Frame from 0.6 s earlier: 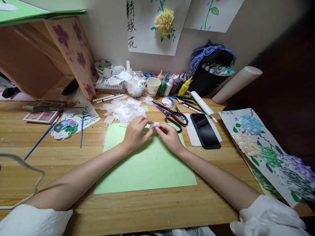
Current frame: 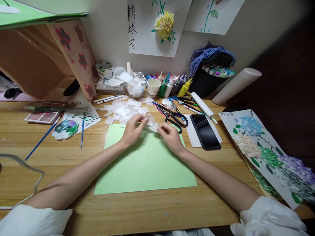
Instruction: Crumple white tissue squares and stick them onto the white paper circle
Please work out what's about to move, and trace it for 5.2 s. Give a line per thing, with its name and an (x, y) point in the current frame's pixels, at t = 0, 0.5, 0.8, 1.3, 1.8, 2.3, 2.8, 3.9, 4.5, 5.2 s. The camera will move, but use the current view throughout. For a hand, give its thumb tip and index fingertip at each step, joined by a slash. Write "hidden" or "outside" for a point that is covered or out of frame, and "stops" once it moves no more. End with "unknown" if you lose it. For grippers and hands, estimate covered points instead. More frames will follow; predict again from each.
white tissue square: (149, 120) (133, 114) hidden hidden hidden hidden hidden hidden hidden hidden
white tissue square: (154, 127) (148, 125) (151, 127) (153, 127) (152, 126) (154, 128) (153, 129) (153, 129) (133, 117) hidden
left hand: (149, 120)/(149, 124) (137, 116)/(137, 110) (152, 129)/(152, 125) (153, 126)/(151, 129) (151, 124)/(150, 122) (153, 129)/(152, 129) (152, 128)/(150, 130) (151, 128)/(150, 129) (136, 116)/(137, 117) (128, 124)/(113, 106)
right hand: (158, 127)/(158, 133) (155, 129)/(152, 127) (155, 128)/(154, 130) (156, 126)/(157, 129) (155, 128)/(154, 130) (157, 126)/(153, 131) (154, 130)/(152, 131) (155, 130)/(154, 132) (157, 131)/(157, 132) (138, 118)/(140, 102)

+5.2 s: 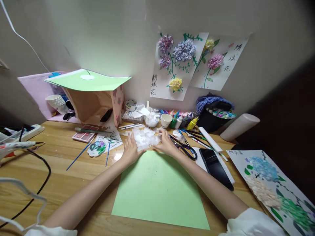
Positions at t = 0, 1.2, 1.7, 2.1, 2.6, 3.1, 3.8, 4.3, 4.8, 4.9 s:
green sheet with white paper circle: (89, 81) (89, 81) (89, 81) (89, 81) (89, 81) (88, 81) (132, 92) (156, 165) (159, 175) (156, 175)
left hand: (144, 149)/(135, 133) (147, 141)/(147, 133) (149, 154)/(148, 146) (150, 156)/(146, 151) (147, 152)/(147, 151) (143, 154)/(145, 151) (136, 143)/(140, 146) (127, 151)/(121, 145) (136, 189)/(138, 167) (136, 189)/(138, 167)
right hand: (154, 145)/(156, 131) (154, 143)/(148, 135) (168, 159)/(163, 155) (169, 166)/(165, 154) (158, 155)/(153, 149) (111, 86)/(116, 90) (166, 109)/(163, 107) (192, 170)/(186, 166) (188, 172)/(185, 175) (190, 164)/(187, 164)

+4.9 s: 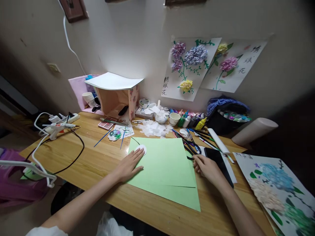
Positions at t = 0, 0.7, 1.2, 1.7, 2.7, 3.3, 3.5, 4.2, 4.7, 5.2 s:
white tissue square: hidden hidden hidden (161, 126) (162, 122) (166, 125) (165, 125) (145, 144) stops
wooden-handled pointed tool: hidden hidden hidden hidden (183, 126) (177, 123) (175, 125) (166, 138) (155, 142) (156, 142)
black scissors: (190, 147) (189, 141) (190, 143) stops
left hand: (143, 168)/(146, 152) (161, 135)/(162, 134) (161, 129)/(161, 131) (161, 125)/(162, 126) (161, 121)/(161, 122) (165, 125)/(165, 125) (163, 122)/(165, 122) (144, 142)/(145, 143) stops
right hand: (193, 158)/(190, 159) (194, 147)/(192, 146) (179, 135)/(177, 135) (183, 132)/(184, 132) (185, 125)/(184, 123) (174, 121)/(174, 123) (173, 124)/(174, 126) (166, 138)/(162, 138) (154, 139)/(150, 132) (155, 140)/(156, 141)

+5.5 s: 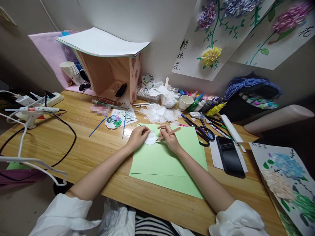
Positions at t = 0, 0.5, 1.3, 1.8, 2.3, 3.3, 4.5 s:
wooden-handled pointed tool: (169, 133) (167, 134) (162, 129) (164, 130) (164, 132) (162, 133) (163, 130)
right hand: (162, 129)/(159, 128) (158, 131)/(159, 133) (154, 127)/(158, 132) (156, 126)/(158, 132) (156, 128)/(158, 134) (155, 129)/(157, 135) (156, 127)/(158, 133)

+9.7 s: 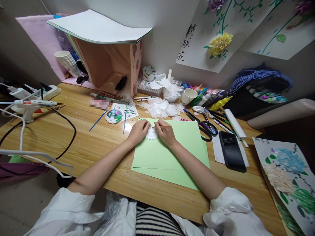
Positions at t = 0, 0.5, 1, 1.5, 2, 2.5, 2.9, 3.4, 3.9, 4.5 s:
wooden-handled pointed tool: (162, 127) (163, 127) (164, 125) (161, 127) (162, 126) (164, 125) (168, 124) (173, 121) stops
left hand: (149, 124)/(150, 127) (149, 123)/(149, 127) (149, 124)/(149, 127) (149, 124)/(149, 127) (149, 123)/(150, 125) (149, 123)/(150, 126) (148, 122)/(149, 125) (153, 111)/(152, 111) (148, 108)/(149, 106) (147, 106)/(147, 107)
right hand: (155, 123)/(158, 129) (155, 124)/(157, 130) (157, 121)/(159, 127) (154, 123)/(158, 129) (156, 122)/(158, 128) (157, 122)/(159, 128) (161, 119)/(161, 127) (172, 115)/(168, 122) stops

